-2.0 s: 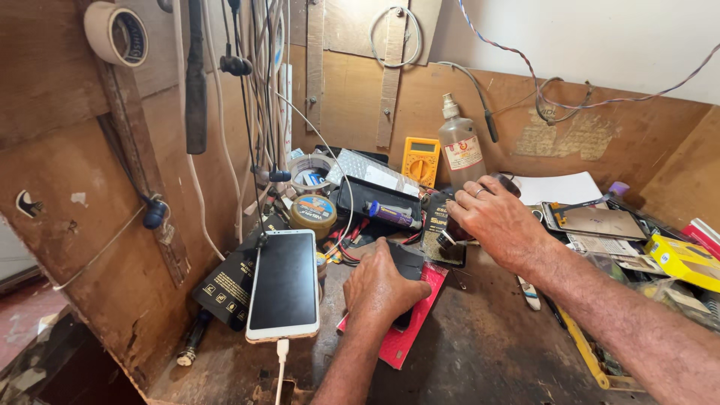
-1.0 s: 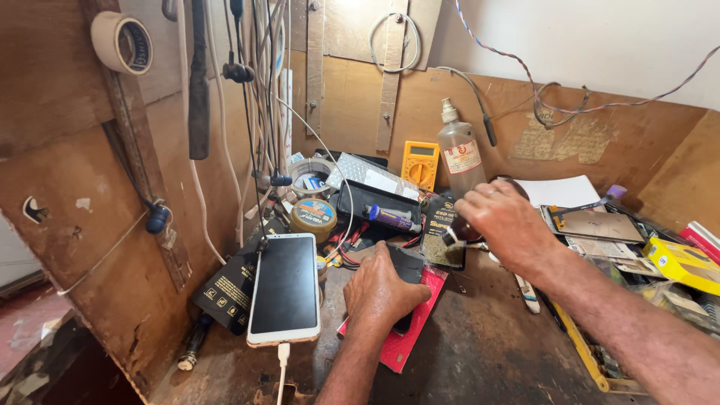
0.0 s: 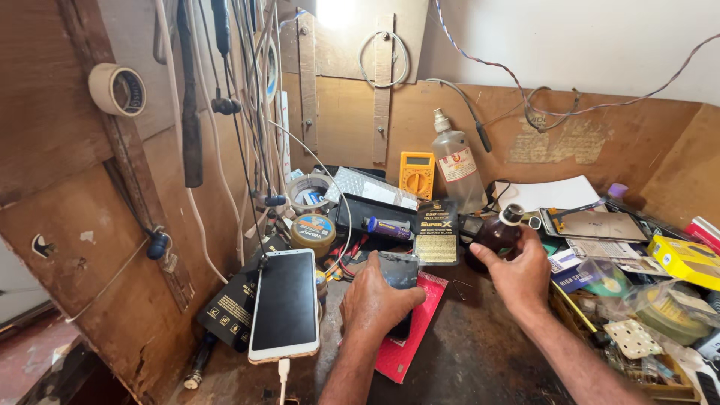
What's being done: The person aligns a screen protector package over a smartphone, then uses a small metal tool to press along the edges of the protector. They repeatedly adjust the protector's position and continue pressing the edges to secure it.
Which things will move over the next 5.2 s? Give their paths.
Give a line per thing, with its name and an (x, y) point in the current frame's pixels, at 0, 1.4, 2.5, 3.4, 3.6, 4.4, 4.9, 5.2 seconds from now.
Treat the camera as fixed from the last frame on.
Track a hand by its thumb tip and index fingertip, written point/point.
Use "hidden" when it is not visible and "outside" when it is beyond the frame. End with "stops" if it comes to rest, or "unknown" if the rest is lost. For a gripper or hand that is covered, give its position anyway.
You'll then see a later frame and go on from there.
black and gold Super X screen protector card: (436, 232) (428, 207) (435, 202) stops
right hand: (474, 247)/(505, 231) (424, 240)/(428, 244) (416, 252)/(421, 252) (414, 250)/(419, 250) (414, 250)/(419, 249) (413, 248)/(416, 246) stops

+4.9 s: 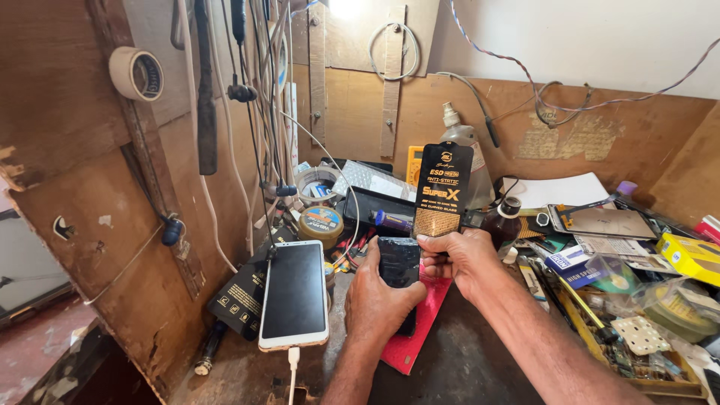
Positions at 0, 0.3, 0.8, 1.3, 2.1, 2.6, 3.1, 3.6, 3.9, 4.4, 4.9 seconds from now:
black smartphone with cracked screen: (397, 283) (394, 282) (395, 280) (395, 279) (414, 256) (417, 257) (416, 258) (411, 258) (410, 262) (404, 259) (396, 262)
black and gold Super X screen protector card: (443, 194) (445, 192) (449, 207) (441, 222) (437, 176) (442, 186) (446, 200) (447, 203) (446, 216) (461, 227) (448, 225)
left hand: (422, 286)/(373, 236) (420, 282)/(373, 234) (422, 280)/(367, 234) (425, 286)/(367, 232) (438, 260)/(423, 245) (414, 244)/(417, 237) (433, 237)/(421, 227) (420, 225)/(387, 215) (418, 223)/(383, 214) (423, 242)/(377, 216) (415, 257)/(357, 223)
right hand: (421, 238)/(424, 239) (419, 237)/(422, 238) (425, 250)/(429, 253) (421, 258)/(424, 261) (428, 232)/(439, 235) (434, 243)/(446, 250) (433, 256)/(440, 259) (431, 262)/(443, 262) (432, 278)/(447, 281) (433, 288)/(443, 287) (427, 292)/(436, 294)

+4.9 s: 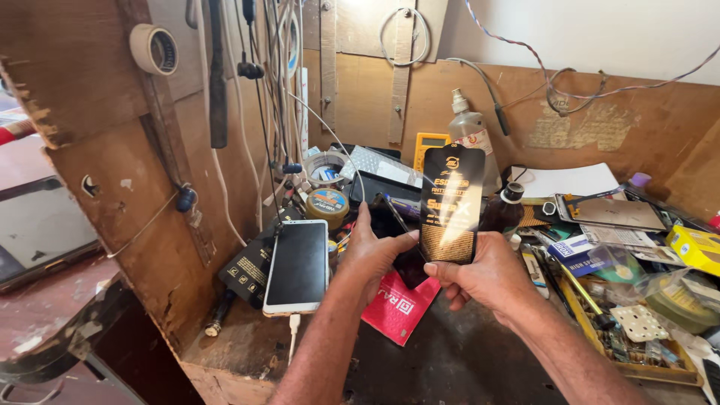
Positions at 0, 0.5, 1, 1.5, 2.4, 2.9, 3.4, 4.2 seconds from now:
black and gold Super X screen protector card: (451, 205) (453, 202) (451, 204) (479, 189) (491, 213) (469, 222) (471, 237) (470, 238)
left hand: (417, 234)/(365, 203) (417, 237)/(368, 206) (416, 236)/(368, 207) (410, 224)/(391, 205) (408, 220)/(403, 219) (409, 223)/(403, 221) (405, 221)/(398, 222) (409, 221)/(397, 221)
right hand: (428, 268)/(437, 271) (430, 262)/(438, 263) (431, 260)/(438, 260) (447, 244)/(449, 233) (444, 248)/(443, 242) (439, 253)/(444, 250) (437, 255)/(438, 251) (436, 256)/(437, 251)

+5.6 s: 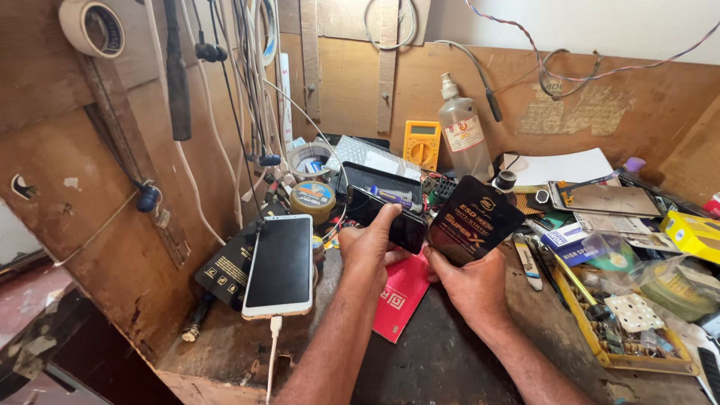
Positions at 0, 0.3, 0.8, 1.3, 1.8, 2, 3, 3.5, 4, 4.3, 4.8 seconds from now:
black smartphone with cracked screen: (386, 220) (386, 221) (386, 219) (385, 220) (382, 220) (382, 220) (384, 220) (384, 220) (385, 222) (394, 203) (397, 215)
black and gold Super X screen protector card: (472, 222) (469, 226) (473, 226) (469, 227) (466, 223) (471, 226) (482, 218) (473, 226) (471, 224) (503, 216) (503, 212)
left hand: (398, 209)/(395, 216) (398, 208)/(395, 219) (395, 203)/(388, 219) (394, 203)/(387, 217) (391, 201)/(378, 216) (387, 198)/(377, 217) (384, 205)/(384, 210) (384, 207)/(385, 212) (390, 205)/(381, 209) (401, 195)/(360, 216) (379, 215)/(363, 205)
right hand: (427, 248)/(430, 240) (425, 249)/(429, 243) (428, 250)/(430, 243) (427, 248)/(429, 241) (423, 246)/(426, 241) (427, 250)/(429, 243) (426, 249)/(429, 243) (427, 250)/(432, 241) (424, 252)/(430, 242) (441, 248)/(446, 241) (464, 237)/(462, 242)

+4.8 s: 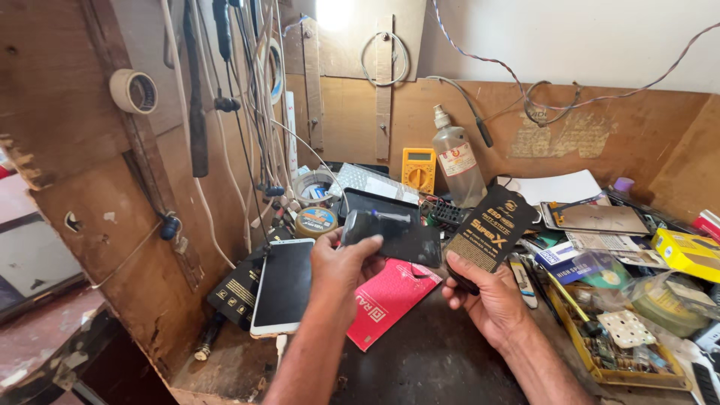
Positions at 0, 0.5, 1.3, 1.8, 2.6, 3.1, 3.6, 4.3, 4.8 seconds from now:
black smartphone with cracked screen: (391, 239) (382, 265) (375, 253) (382, 265) (376, 274) (374, 274) (377, 270) (381, 240) (378, 244)
black and gold Super X screen protector card: (489, 233) (448, 236) (428, 199) (426, 196) (437, 206) (437, 206) (439, 214) (436, 148) (435, 151)
left hand: (375, 239)/(360, 230) (380, 266)/(355, 236) (393, 282)/(352, 236) (403, 278)/(357, 244) (395, 280)/(361, 254) (391, 279)/(356, 255) (396, 278)/(361, 253) (401, 245)/(360, 195) (402, 247)/(366, 198)
right hand: (455, 258)/(454, 262) (436, 258)/(434, 264) (423, 223)/(425, 231) (421, 221)/(421, 227) (413, 241)/(415, 242) (410, 242)/(411, 244) (417, 234)/(416, 235) (410, 198)/(410, 200) (406, 204)/(404, 208)

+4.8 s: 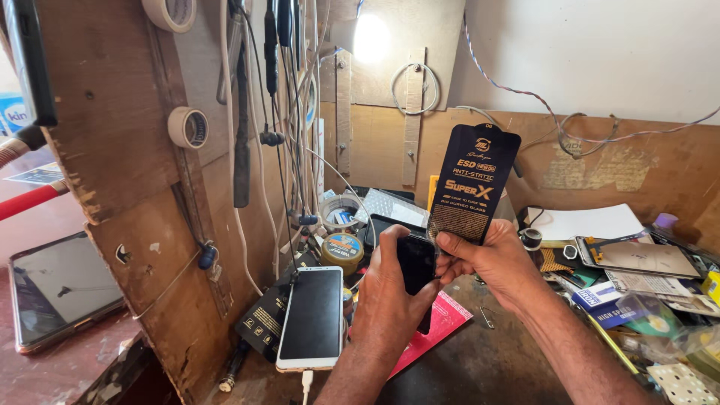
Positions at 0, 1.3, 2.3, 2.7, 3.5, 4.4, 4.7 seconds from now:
black and gold Super X screen protector card: (472, 186) (461, 182) (494, 185) (478, 193) (467, 205) (472, 246) (464, 265)
left hand: (437, 284)/(402, 231) (437, 280)/(412, 232) (440, 276)/(410, 228) (436, 277)/(411, 230) (435, 283)/(412, 229) (395, 259)/(414, 232) (394, 259)/(412, 231)
right hand: (441, 238)/(438, 242) (437, 230)/(436, 235) (449, 234)/(449, 233) (443, 244)/(445, 241) (443, 255)/(444, 255) (442, 293)/(445, 296) (439, 310)/(442, 311)

